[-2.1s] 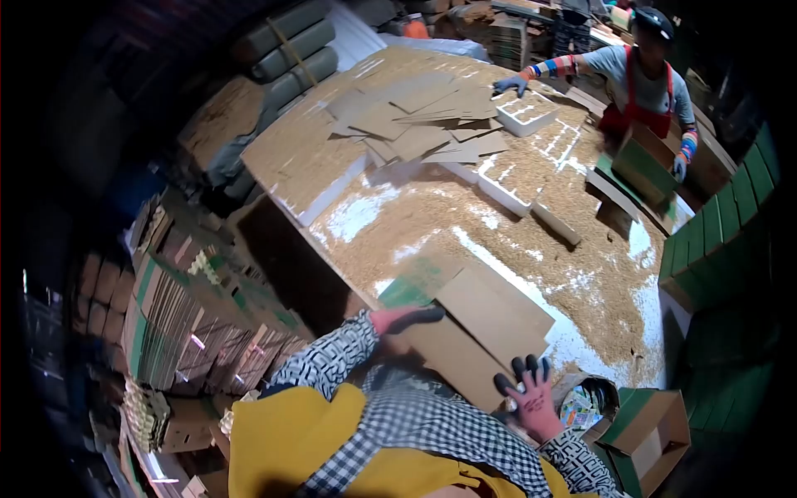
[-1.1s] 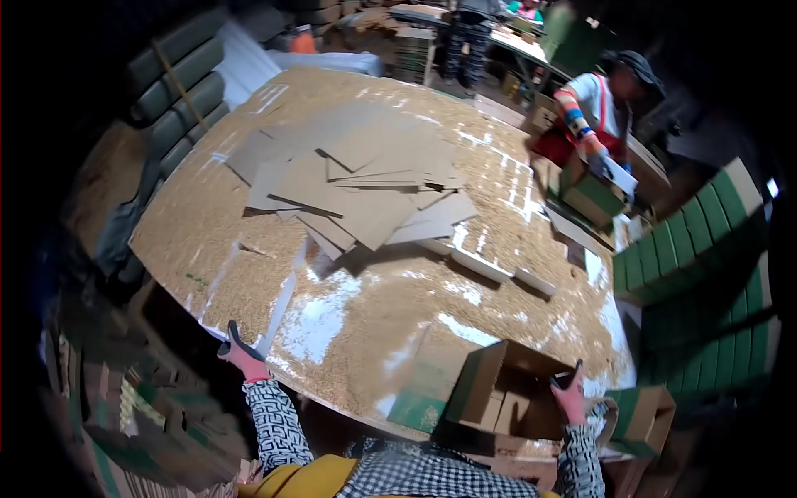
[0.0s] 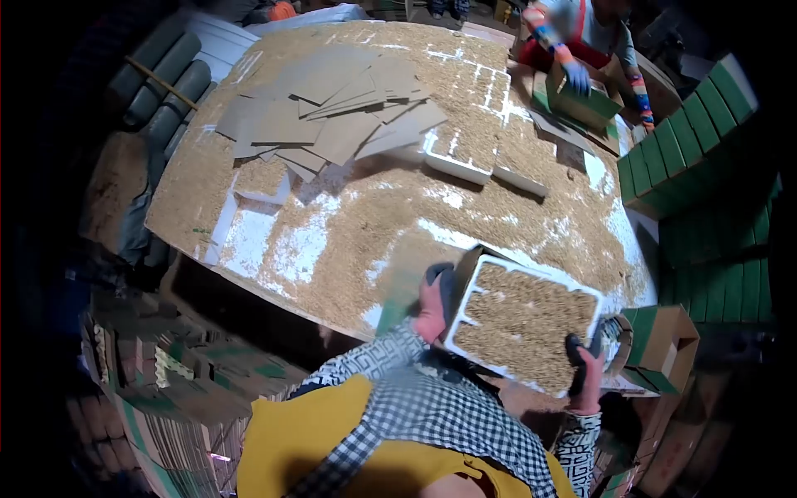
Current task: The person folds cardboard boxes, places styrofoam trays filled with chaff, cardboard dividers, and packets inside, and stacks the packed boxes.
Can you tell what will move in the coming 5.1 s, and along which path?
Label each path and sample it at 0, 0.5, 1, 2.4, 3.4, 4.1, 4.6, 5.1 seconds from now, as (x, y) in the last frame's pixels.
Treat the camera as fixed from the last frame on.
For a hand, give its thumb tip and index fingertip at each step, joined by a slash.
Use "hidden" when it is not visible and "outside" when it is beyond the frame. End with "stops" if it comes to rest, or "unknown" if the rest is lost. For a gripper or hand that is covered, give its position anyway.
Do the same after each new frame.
green and brown cardboard box: (466, 280) (463, 297) (459, 280) (469, 292) (652, 335) (674, 344) (682, 347) (682, 347)
styrofoam tray of chaff: (523, 324) (470, 300) (470, 300) hidden hidden hidden hidden hidden
cardboard divider sheet: hidden (413, 125) (421, 167) (464, 291) (670, 324) (698, 360) stops
green and brown cardboard box: (408, 280) (408, 280) (408, 280) (408, 280) (408, 280) (408, 280) (451, 297) (479, 275)
left hand: (446, 271)/(447, 265) (385, 138)/(387, 143) (364, 211)/(364, 198) (437, 277)/(440, 273) (614, 319)/(616, 294) (606, 357)/(618, 333) (385, 256)/(356, 251) (365, 207)/(373, 203)
right hand: (577, 349)/(586, 324) (515, 311)/(537, 296) (624, 349)/(632, 336) (501, 310)/(497, 285) (688, 380)/(694, 365) (714, 387)/(713, 383) (507, 285)/(513, 282) (581, 287)/(584, 276)

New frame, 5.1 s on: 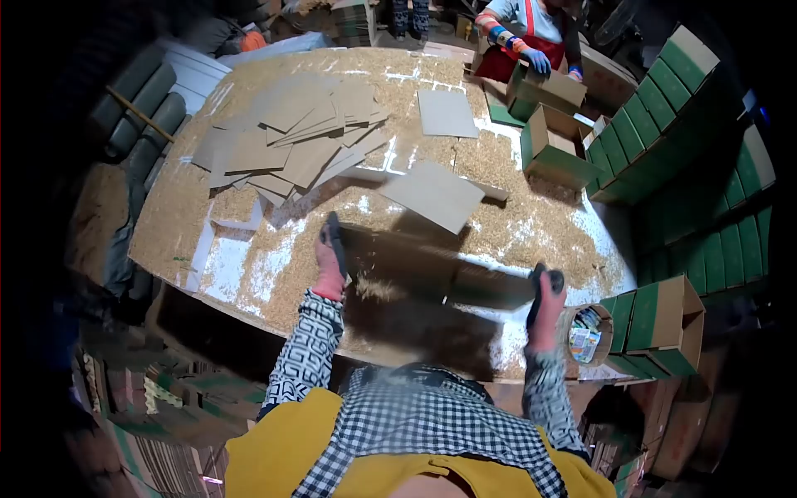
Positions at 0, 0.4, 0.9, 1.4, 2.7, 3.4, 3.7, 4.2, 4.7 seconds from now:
cardboard divider sheet: (432, 195) (432, 195) (432, 195) (432, 195) (432, 195) (432, 195) (458, 247) (478, 237) (380, 203)
green and brown cardboard box: (436, 274) (500, 321) (441, 334) (401, 291) (404, 311) (424, 359) (399, 309) stops
styrofoam tray of chaff: hidden (234, 208) (234, 208) (234, 208) (339, 219) (441, 312) (411, 307) (424, 315) (424, 315)
small colorful packet: hidden hidden hidden hidden hidden hidden hidden (586, 328) (570, 317)
left hand: (328, 223)/(336, 219) (453, 388)/(464, 352) (411, 322)/(398, 306) (347, 270)/(351, 240) (288, 288)/(289, 272) (380, 307)/(385, 287) (445, 233)/(450, 209) (452, 208)/(456, 198) (336, 250)/(326, 219)
right hand: (541, 275)/(543, 265) (512, 291)/(548, 259) (500, 365)/(496, 338) (491, 305)/(493, 282) (449, 267)/(443, 245) (482, 344)/(510, 313) (456, 332)/(477, 314) (588, 338)/(602, 318) (578, 320)/(577, 309)

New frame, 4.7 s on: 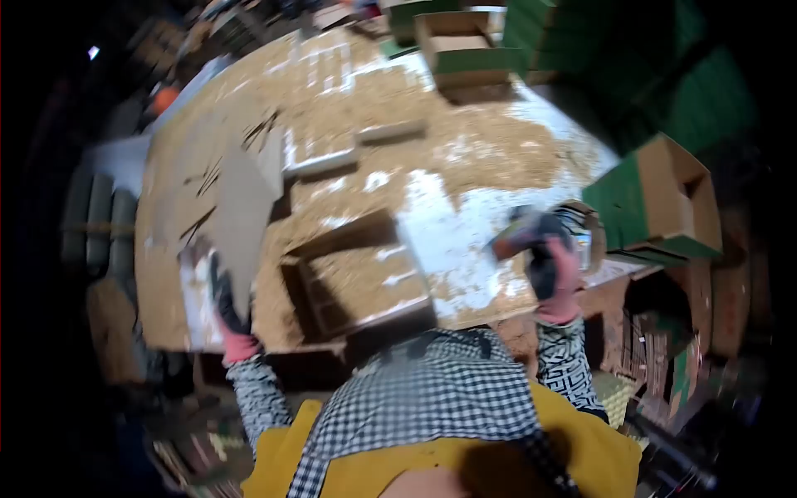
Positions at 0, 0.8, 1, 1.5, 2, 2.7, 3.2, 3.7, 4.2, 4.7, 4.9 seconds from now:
cardboard divider sheet: (243, 224) (357, 291) (335, 299) (494, 255) (710, 210) hidden hidden hidden hidden hidden hidden
green and brown cardboard box: (357, 284) (360, 288) (353, 284) (458, 228) (712, 205) (686, 190) stops
left hand: (232, 282)/(216, 260) (336, 313)/(331, 284) (285, 293)/(264, 274) (367, 223)/(368, 209) (640, 255)/(654, 231) (376, 350)/(368, 338) (436, 325)/(439, 309) (347, 285)/(343, 277) (457, 303)/(458, 285) (267, 349)/(254, 345) (266, 412)/(254, 411)
right hand: (523, 241)/(520, 226) (371, 274)/(366, 249) (382, 291)/(370, 257) (552, 231)/(572, 170) (735, 233)/(727, 223) (526, 260)/(549, 235) (549, 156)/(557, 164) (571, 131)/(582, 132) (391, 156)/(394, 137) (289, 250)/(284, 238) (306, 310)/(305, 305)

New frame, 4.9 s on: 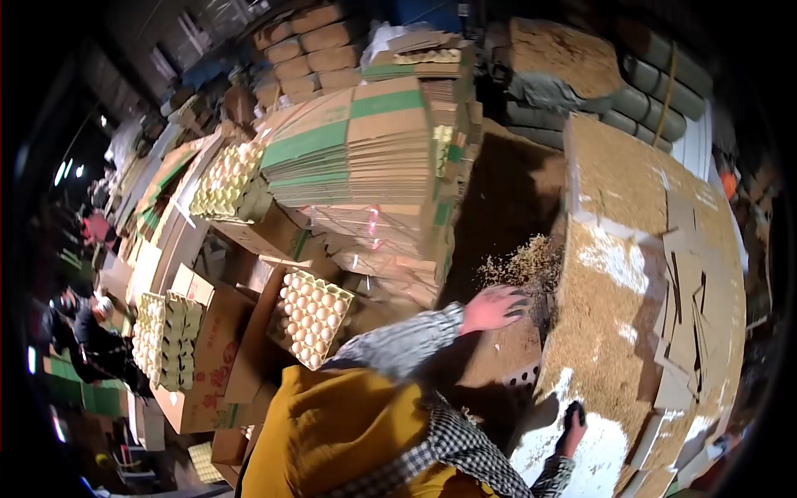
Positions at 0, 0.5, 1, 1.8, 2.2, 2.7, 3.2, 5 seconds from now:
bundle of flattened boxes: (349, 131) (346, 142) (361, 186) (565, 339) (603, 386) stops
green and brown cardboard box: hidden hidden hidden hidden (593, 444) (615, 472) (646, 476) (618, 470)
styrofoam tray of chaff: hidden hidden hidden hidden (697, 266) (697, 266) (697, 266) (584, 190)
left hand: (514, 317)/(519, 297) (254, 171)/(264, 174) (273, 234)/(274, 221) (435, 261)/(456, 269) (614, 355)/(608, 349) (689, 382)/(677, 393) (715, 395)/(720, 389) (591, 194)/(584, 192)
right hand: (577, 409)/(577, 402) (453, 136)/(454, 145) (444, 156)/(435, 162) (592, 464)/(607, 445) outside outside unknown

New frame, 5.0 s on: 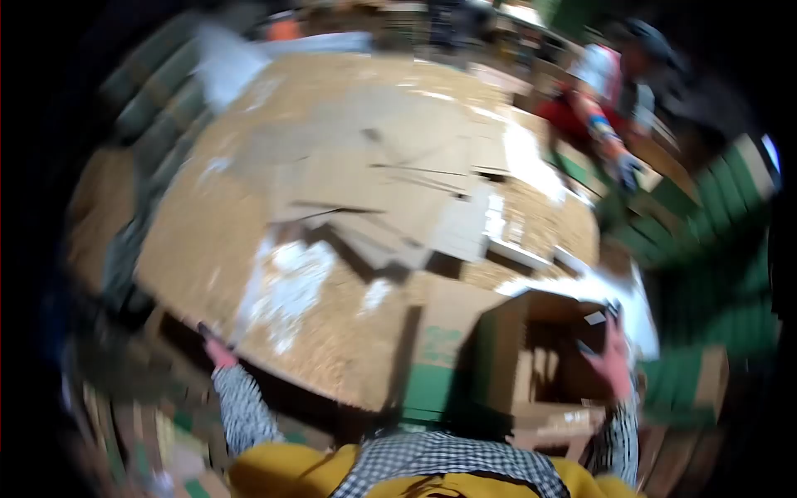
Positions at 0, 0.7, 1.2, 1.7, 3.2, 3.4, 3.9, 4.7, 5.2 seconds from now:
green and brown cardboard box: (548, 361) (566, 382) (549, 398) (542, 364) (554, 419) (553, 382) (531, 361) (527, 367) (502, 347)
styrofoam tray of chaff: (212, 299) (399, 270) (657, 399) (552, 367) hidden hidden hidden hidden hidden
cardboard divider sheet: hidden hidden hidden (371, 248) (594, 369) (559, 371) (532, 351) (549, 386) (519, 371)
left hand: (211, 326)/(210, 327) (360, 349)/(362, 326) (548, 340)/(550, 313) (384, 263)/(377, 263) (533, 376)/(541, 344) (515, 401)/(511, 389) (529, 394)/(541, 373) (528, 382)/(540, 354) (484, 356)/(470, 338)
right hand: (584, 349)/(611, 309) (604, 355)/(614, 324) (669, 401)/(674, 372) (590, 369)/(602, 346) (626, 373)/(643, 353) (578, 395)/(582, 366) (566, 381)/(571, 356) (577, 386)/(574, 375) (566, 387)/(579, 360)

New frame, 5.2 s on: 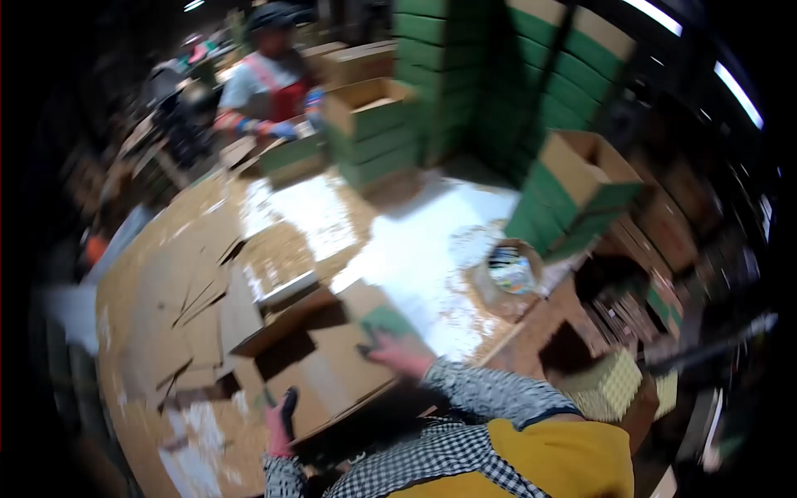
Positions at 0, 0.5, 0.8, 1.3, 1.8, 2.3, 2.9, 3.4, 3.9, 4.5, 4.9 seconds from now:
green and brown cardboard box: (318, 367) (637, 139) (620, 157) (593, 160) (600, 158) stops
cardboard divider sheet: (321, 380) (636, 140) (624, 151) hidden hidden hidden hidden hidden hidden hidden hidden
green and brown cardboard box: hidden (346, 352) (346, 352) (346, 352) (334, 372) (291, 367) (344, 408) (322, 374) (313, 367) (314, 367) (307, 363)
styrofoam tray of chaff: (276, 261) (276, 261) (276, 261) (276, 261) (276, 261) (276, 261) (276, 261) (276, 261) (320, 263) (311, 288) (342, 203)
left hand: (289, 392)/(280, 385) (553, 208)/(543, 178) (584, 232)/(584, 204) (521, 256)/(512, 226) (258, 392)/(248, 401) (180, 388)/(184, 371) (285, 413)/(272, 395) (279, 417)/(245, 402) (278, 420)/(263, 412) (278, 416)/(256, 410) (267, 404)/(257, 394)
right hand: (369, 358)/(370, 323) (676, 200)/(678, 183) (668, 173)/(667, 167) (672, 179)/(666, 178) (408, 310)/(420, 297) (372, 248)/(374, 248) (425, 379)/(394, 369) (334, 283)/(341, 281) (368, 233)/(366, 225) (326, 259)/(325, 250) (386, 180)/(376, 183)

